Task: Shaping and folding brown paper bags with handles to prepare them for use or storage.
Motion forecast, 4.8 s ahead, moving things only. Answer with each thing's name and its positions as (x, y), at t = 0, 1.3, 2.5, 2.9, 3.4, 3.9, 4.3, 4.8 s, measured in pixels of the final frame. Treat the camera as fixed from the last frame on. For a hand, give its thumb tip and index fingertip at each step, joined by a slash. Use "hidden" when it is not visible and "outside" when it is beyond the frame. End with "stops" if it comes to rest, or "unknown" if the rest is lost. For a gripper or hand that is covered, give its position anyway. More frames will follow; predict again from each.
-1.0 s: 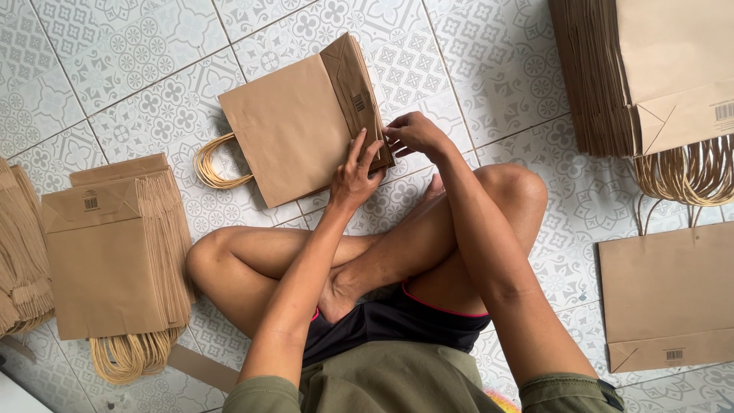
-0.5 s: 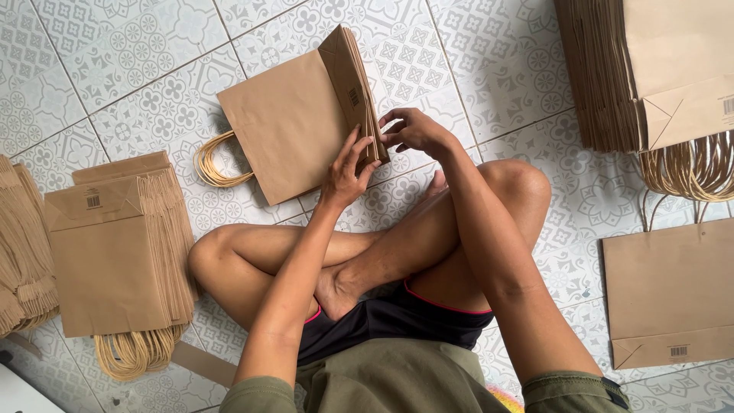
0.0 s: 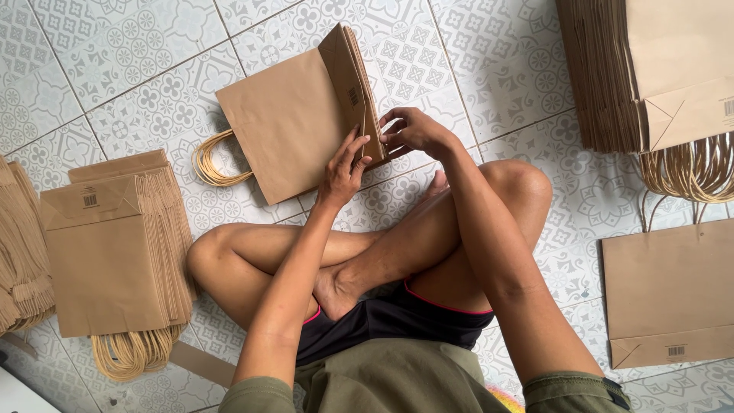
left hand: (370, 157)/(369, 137) (377, 159)/(383, 148) (379, 158)/(381, 146) (380, 158)/(384, 146) stops

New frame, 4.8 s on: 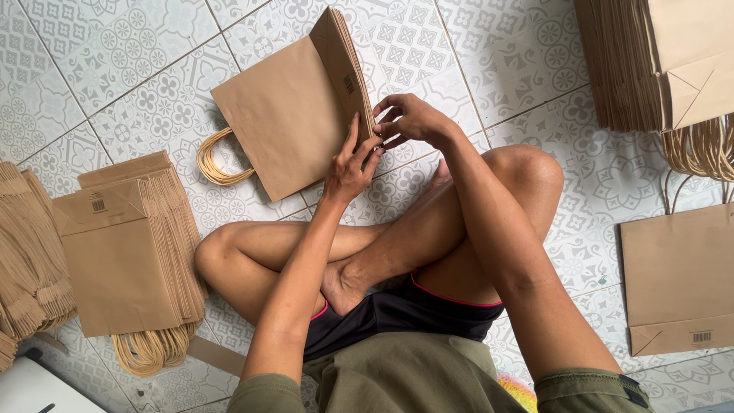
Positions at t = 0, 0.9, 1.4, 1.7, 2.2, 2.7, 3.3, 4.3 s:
small stack of brown paper bags: (294, 110) (319, 117) (339, 112) (377, 72) stops
brown paper bag with handles: (117, 257) (117, 257) (117, 257) (117, 257) (146, 293) (142, 292) (138, 232) (298, 150)
left hand: (377, 148)/(381, 141) (265, 173)/(239, 158) (257, 191)/(235, 174) (141, 322)/(130, 311) (177, 363)/(172, 359) (170, 362)/(160, 363) (99, 374)/(65, 361) (284, 221)/(271, 203)
right hand: (375, 129)/(375, 116) (392, 136)/(392, 106) (378, 137)/(389, 105) (275, 142)/(278, 129) (135, 237)/(133, 227) (146, 248)/(132, 226) (253, 253)/(238, 205) (365, 190)/(374, 181)

